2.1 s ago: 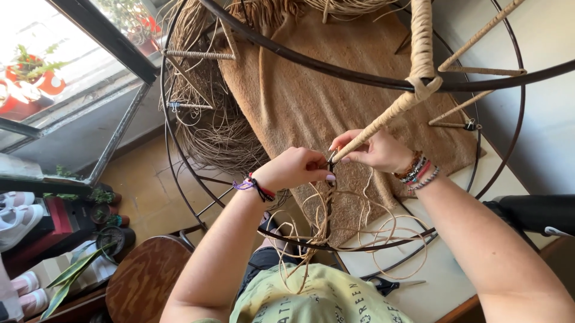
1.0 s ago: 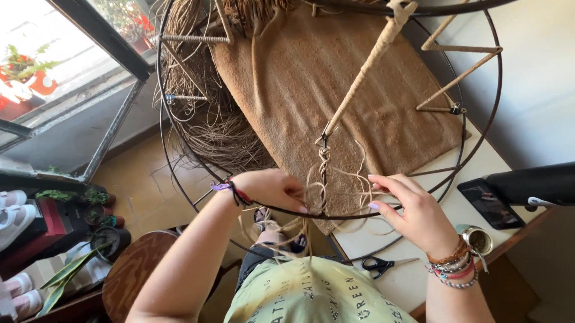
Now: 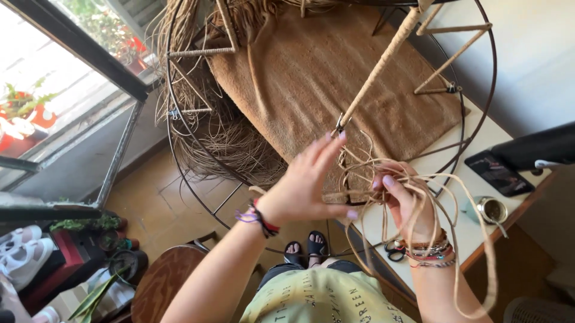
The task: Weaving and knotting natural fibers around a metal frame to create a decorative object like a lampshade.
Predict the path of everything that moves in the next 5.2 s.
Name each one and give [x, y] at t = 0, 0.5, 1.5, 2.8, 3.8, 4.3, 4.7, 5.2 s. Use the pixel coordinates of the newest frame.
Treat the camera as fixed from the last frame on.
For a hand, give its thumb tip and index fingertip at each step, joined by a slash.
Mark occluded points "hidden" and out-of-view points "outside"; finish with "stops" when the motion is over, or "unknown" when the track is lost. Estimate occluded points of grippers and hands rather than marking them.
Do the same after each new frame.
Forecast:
long tan fiber cord strands: [391, 188] [372, 188] [360, 178] [348, 161] [381, 163] [347, 147] [357, 146] [377, 139]
left hand: [356, 214]/[349, 136] [323, 184]/[323, 174] [352, 192]/[332, 146] [297, 165]/[306, 154] [336, 172]/[322, 171] [311, 153]/[315, 161] [304, 159]/[299, 168] [350, 161]/[339, 146]
right hand: [386, 179]/[381, 165] [381, 181]/[388, 162] [342, 197]/[349, 173] [397, 162]/[390, 156] [416, 150]/[410, 137] [355, 209]/[356, 178] [401, 162]/[381, 158] [431, 157]/[436, 162]

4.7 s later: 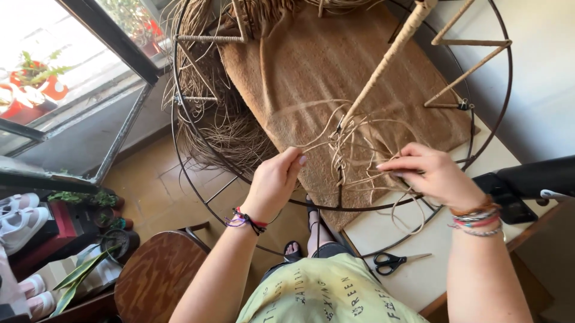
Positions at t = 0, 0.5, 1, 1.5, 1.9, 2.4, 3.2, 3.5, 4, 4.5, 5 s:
long tan fiber cord strands: [359, 153] [381, 147] [391, 178] [368, 173] [372, 167] [367, 173] [372, 174] [395, 161] [390, 160] [397, 162] [391, 146]
left hand: [303, 159]/[297, 168] [350, 167]/[341, 150] [355, 169]/[363, 161] [328, 172]/[329, 150] [323, 153]/[328, 143] [316, 156]/[320, 134] [313, 168]/[320, 147] [319, 168]/[321, 149] [386, 203]/[395, 178] [408, 183]/[403, 180] [402, 168]/[395, 168]
right hand: [403, 174]/[383, 168] [434, 172]/[439, 178] [431, 163]/[447, 139] [393, 150]/[380, 143] [415, 146]/[403, 144] [407, 160]/[408, 143] [389, 206]/[390, 207] [487, 162]/[488, 162] [419, 202]/[414, 199] [440, 189]/[435, 182] [406, 180]/[405, 158]

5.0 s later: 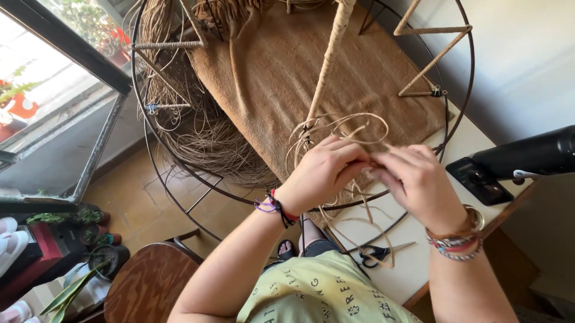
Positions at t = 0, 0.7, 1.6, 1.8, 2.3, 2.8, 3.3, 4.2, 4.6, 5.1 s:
long tan fiber cord strands: [358, 144] [361, 152] [330, 161] [325, 167] [327, 153] [334, 170] [346, 163] [332, 163] [337, 160] [339, 170]
left hand: [368, 166]/[362, 166] [348, 162]/[338, 169] [324, 157]/[297, 134] [316, 159]/[309, 160] [262, 153]/[262, 151] [300, 181]/[312, 129] [317, 219]/[304, 178] [294, 172]/[291, 170] [297, 173]/[305, 168] [324, 171]/[323, 166]
right hand: [375, 176]/[373, 154] [442, 128]/[426, 120] [351, 173]/[345, 136] [332, 180]/[337, 123] [370, 161]/[384, 153] [363, 160]/[361, 148] [389, 131]/[393, 128] [364, 165]/[361, 142] [388, 152]/[380, 140] [361, 165]/[354, 158]

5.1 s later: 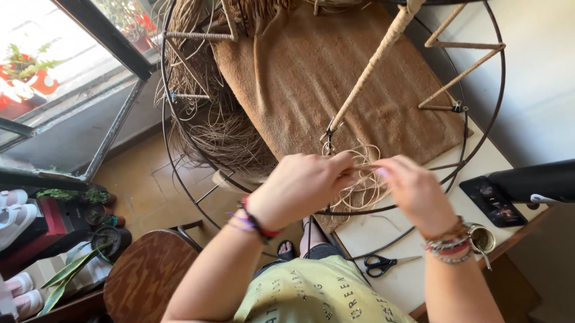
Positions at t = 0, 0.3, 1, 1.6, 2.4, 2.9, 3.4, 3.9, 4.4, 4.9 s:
long tan fiber cord strands: [359, 175] [354, 172] [356, 171] [359, 161] [352, 164] [353, 166] [350, 159] [346, 167] stops
left hand: [347, 174]/[345, 169] [352, 180]/[348, 177] [324, 169]/[321, 169] [334, 187]/[332, 196] [317, 171]/[311, 170] [324, 186]/[321, 184] [341, 179]/[334, 176] [320, 165]/[314, 173] [325, 170]/[327, 172] [337, 169]/[331, 175]
right hand: [380, 172]/[373, 165] [365, 179]/[372, 152] [398, 165]/[392, 139] [338, 211]/[332, 185] [407, 164]/[397, 171] [394, 177]/[374, 160] [337, 186]/[351, 159] [355, 176]/[372, 143] [355, 179]/[361, 157] [349, 182]/[368, 149]

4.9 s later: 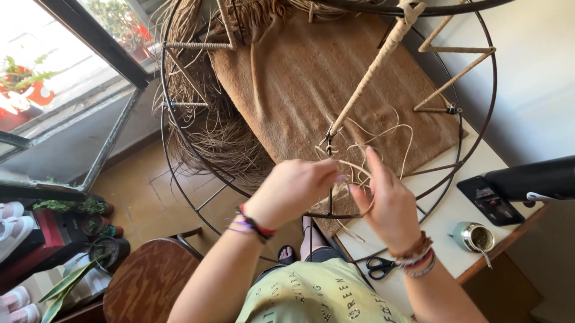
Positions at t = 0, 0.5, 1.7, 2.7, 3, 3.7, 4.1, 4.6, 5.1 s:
long tan fiber cord strands: [349, 170] [357, 171] [353, 162] [339, 165] [327, 167] [305, 149] [294, 153] [322, 148] [353, 147]
left hand: [337, 174]/[331, 180] [351, 174]/[343, 178] [337, 192]/[333, 196] [345, 181]/[333, 190] [324, 184]/[313, 185] [350, 181]/[351, 172] [400, 177]/[397, 147] [402, 178]/[435, 164] [350, 187]/[367, 146]
right hand: [348, 186]/[366, 153] [372, 180]/[363, 173] [385, 186]/[373, 189] [361, 182]/[356, 171] [406, 162]/[397, 171] [357, 181]/[369, 156] [357, 211]/[358, 205] [395, 160]/[388, 173] [392, 165]/[386, 170]

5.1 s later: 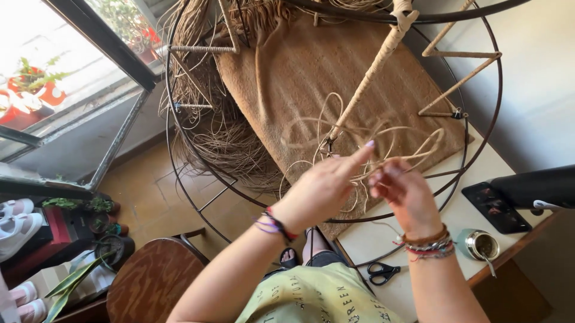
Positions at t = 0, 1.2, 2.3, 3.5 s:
long tan fiber cord strands: [355, 148] [347, 163] [342, 167] [349, 159]
left hand: [351, 188]/[368, 147] [363, 188]/[355, 184] [320, 164]/[319, 158] [318, 162]/[320, 160]
right hand: [394, 167]/[388, 172] [365, 195]/[386, 148] [403, 165]/[392, 171] [411, 185]/[413, 156]

